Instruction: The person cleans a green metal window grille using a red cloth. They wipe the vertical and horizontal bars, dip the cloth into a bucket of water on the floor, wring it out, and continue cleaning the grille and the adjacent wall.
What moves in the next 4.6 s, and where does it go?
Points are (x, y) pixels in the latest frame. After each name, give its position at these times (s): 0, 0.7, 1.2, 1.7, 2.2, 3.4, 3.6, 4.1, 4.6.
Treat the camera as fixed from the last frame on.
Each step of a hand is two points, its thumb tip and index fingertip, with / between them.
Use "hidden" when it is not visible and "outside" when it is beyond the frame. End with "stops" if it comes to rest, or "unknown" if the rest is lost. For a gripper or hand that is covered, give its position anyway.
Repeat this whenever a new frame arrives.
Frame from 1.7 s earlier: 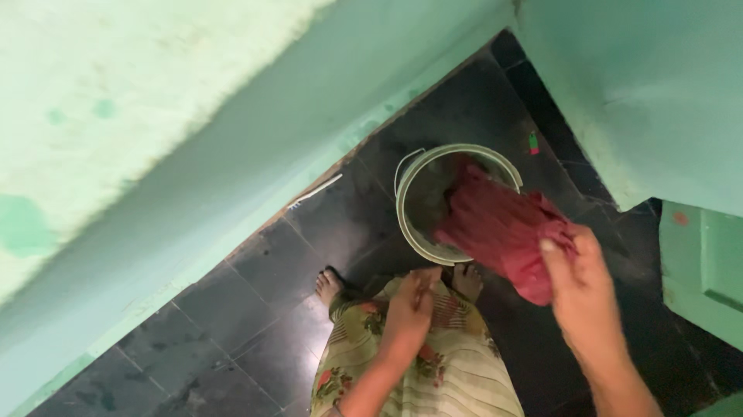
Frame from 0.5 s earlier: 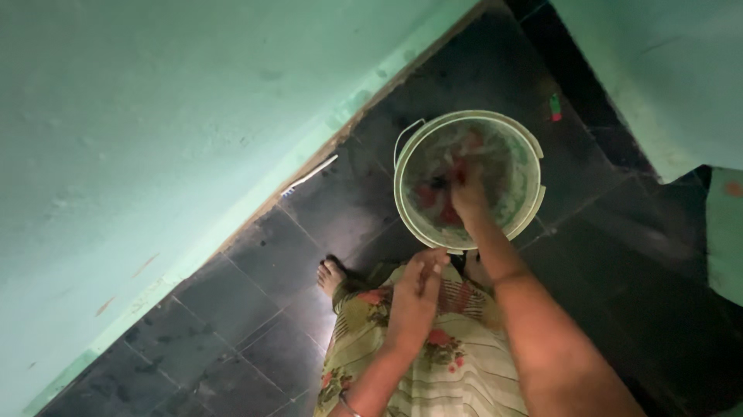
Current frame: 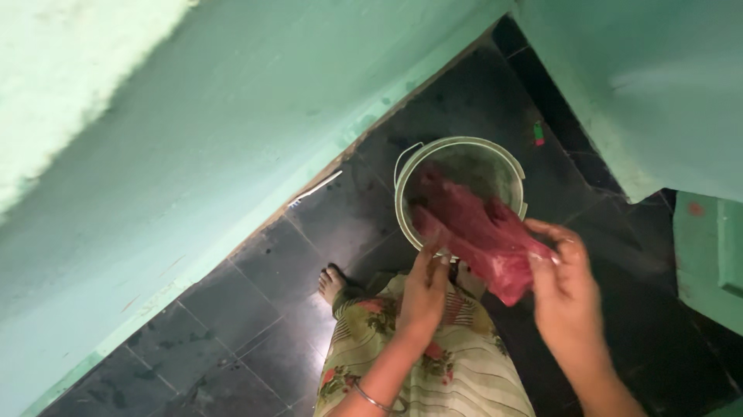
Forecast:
red cloth: (482, 237) (459, 243) (456, 204) (445, 200) (460, 247) (462, 206) (441, 227) (460, 228) (474, 218)
left hand: (444, 261)/(439, 236) (433, 207)/(456, 215) (433, 211)/(435, 203) (442, 221)/(432, 221) (428, 206)/(453, 200) (439, 208)/(457, 218) (443, 212)/(451, 211) (471, 238)/(468, 239) (460, 219)/(474, 226)
right hand: (531, 253)/(525, 236) (486, 260)/(477, 252) (487, 257)/(489, 213) (454, 210)/(459, 184) (478, 270)/(484, 244) (455, 228)/(456, 215) (486, 234)/(473, 227) (468, 184)/(467, 173) (509, 184)/(472, 163)

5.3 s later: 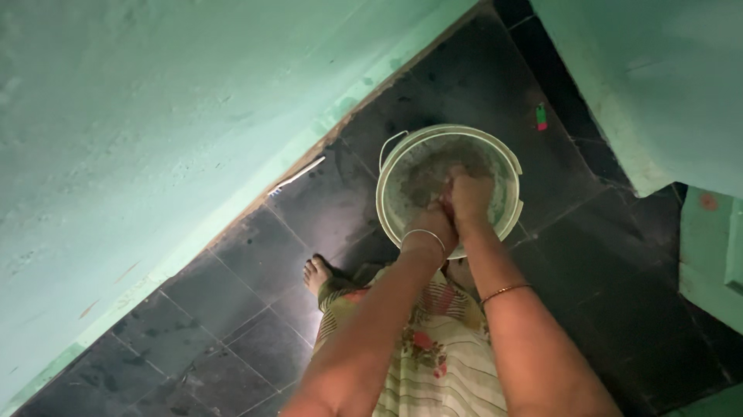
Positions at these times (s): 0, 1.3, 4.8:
red cloth: (447, 203) (546, 338) hidden
left hand: (449, 224)/(437, 212) (533, 369)/(546, 362) unknown
right hand: (452, 167)/(447, 172) (553, 308)/(560, 323) unknown

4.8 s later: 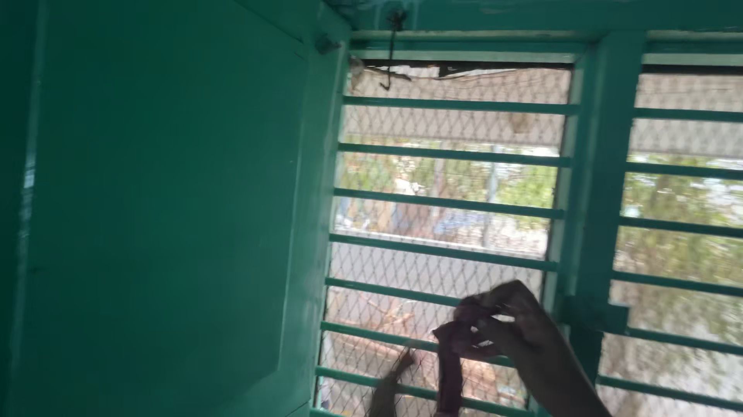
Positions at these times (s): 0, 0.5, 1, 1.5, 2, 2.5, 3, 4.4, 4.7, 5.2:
red cloth: (453, 353) (450, 347) (473, 337) (438, 266) (551, 111) (578, 117) (531, 132) (486, 143) (497, 137) (500, 135)
metal window hook: (391, 56) (391, 56) (391, 56) (391, 56) (391, 56) (391, 56) (406, 101) (479, 103) stops
left hand: (461, 406)/(464, 386) (453, 332)/(459, 330) (397, 291)/(418, 293) (401, 240)/(412, 227) (424, 172)/(429, 167) (418, 140)/(405, 122) (428, 136)/(409, 114) (400, 137)/(397, 109) (402, 140)/(394, 111) (420, 155)/(414, 124)
right hand: (488, 319)/(485, 307) (459, 338)/(453, 324) (530, 301)/(526, 312) (444, 287)/(455, 236) (557, 109)/(587, 89) (578, 112)/(594, 98) (509, 114)/(531, 87) (411, 134)/(414, 129) (446, 142)/(451, 134) (484, 126)/(486, 123)

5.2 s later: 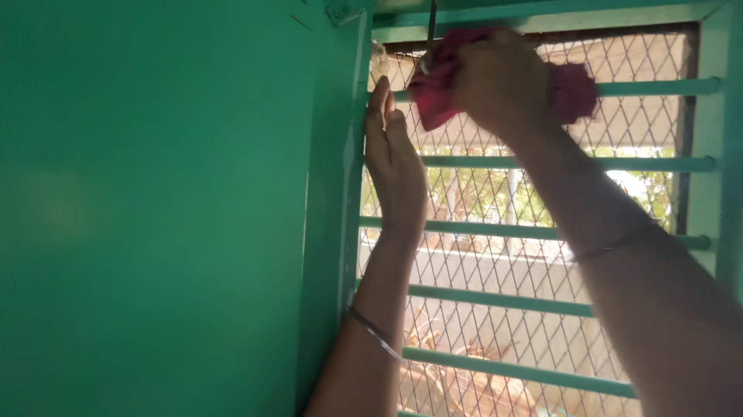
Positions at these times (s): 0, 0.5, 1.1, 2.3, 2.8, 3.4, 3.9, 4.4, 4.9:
red cloth: (488, 83) (507, 78) (655, 61) (662, 73) (647, 89) (601, 83) (616, 91) (569, 64) (557, 73)
left hand: (396, 115)/(386, 79) (425, 115)/(423, 89) (477, 95)/(473, 93) (518, 107)/(505, 118) (512, 129)/(497, 136) (526, 153)/(517, 141) (516, 178)/(508, 159) (524, 181)/(516, 161) (528, 173)/(494, 132)
right hand: (469, 75)/(471, 71) (470, 65)/(473, 61) (593, 41)/(607, 28) (639, 46)/outside (648, 64)/(693, 50) (504, 65)/(520, 48) (511, 65)/(526, 46) (456, 10)/(463, 15) (581, 39)/(572, 31)

